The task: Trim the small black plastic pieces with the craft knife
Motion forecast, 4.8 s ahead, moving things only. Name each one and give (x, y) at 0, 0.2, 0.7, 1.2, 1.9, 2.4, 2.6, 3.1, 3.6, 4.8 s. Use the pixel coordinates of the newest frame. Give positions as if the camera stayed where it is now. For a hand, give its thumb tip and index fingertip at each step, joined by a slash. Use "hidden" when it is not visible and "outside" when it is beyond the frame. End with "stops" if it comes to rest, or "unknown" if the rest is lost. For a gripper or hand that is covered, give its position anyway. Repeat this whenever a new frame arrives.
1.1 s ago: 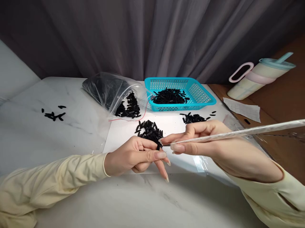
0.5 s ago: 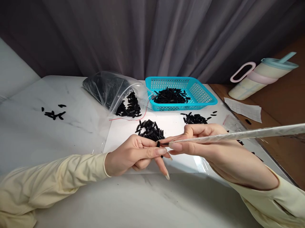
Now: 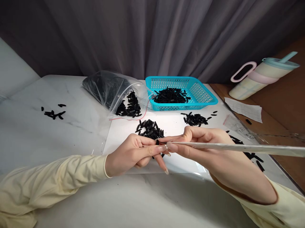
craft knife with long white handle: (234, 148) (229, 167) (187, 183) (232, 174) (238, 147) (231, 177) (189, 187) (193, 182) (237, 151) (223, 151)
left hand: (164, 147)/(166, 165) (163, 142)/(163, 162) (162, 140)/(157, 156) (165, 143)/(165, 161) (165, 145)/(164, 164) (164, 145)/(163, 164) (161, 142)/(161, 159) (164, 142)/(163, 160) (165, 142)/(165, 162) (176, 91)/(177, 93)
right hand: (170, 146)/(189, 154) (165, 145)/(178, 158) (165, 152)/(165, 161) (170, 137)/(177, 147) (167, 145)/(185, 154) (168, 149)/(180, 162) (170, 152)/(161, 155) (169, 149)/(168, 157) (169, 141)/(185, 152) (199, 121)/(192, 116)

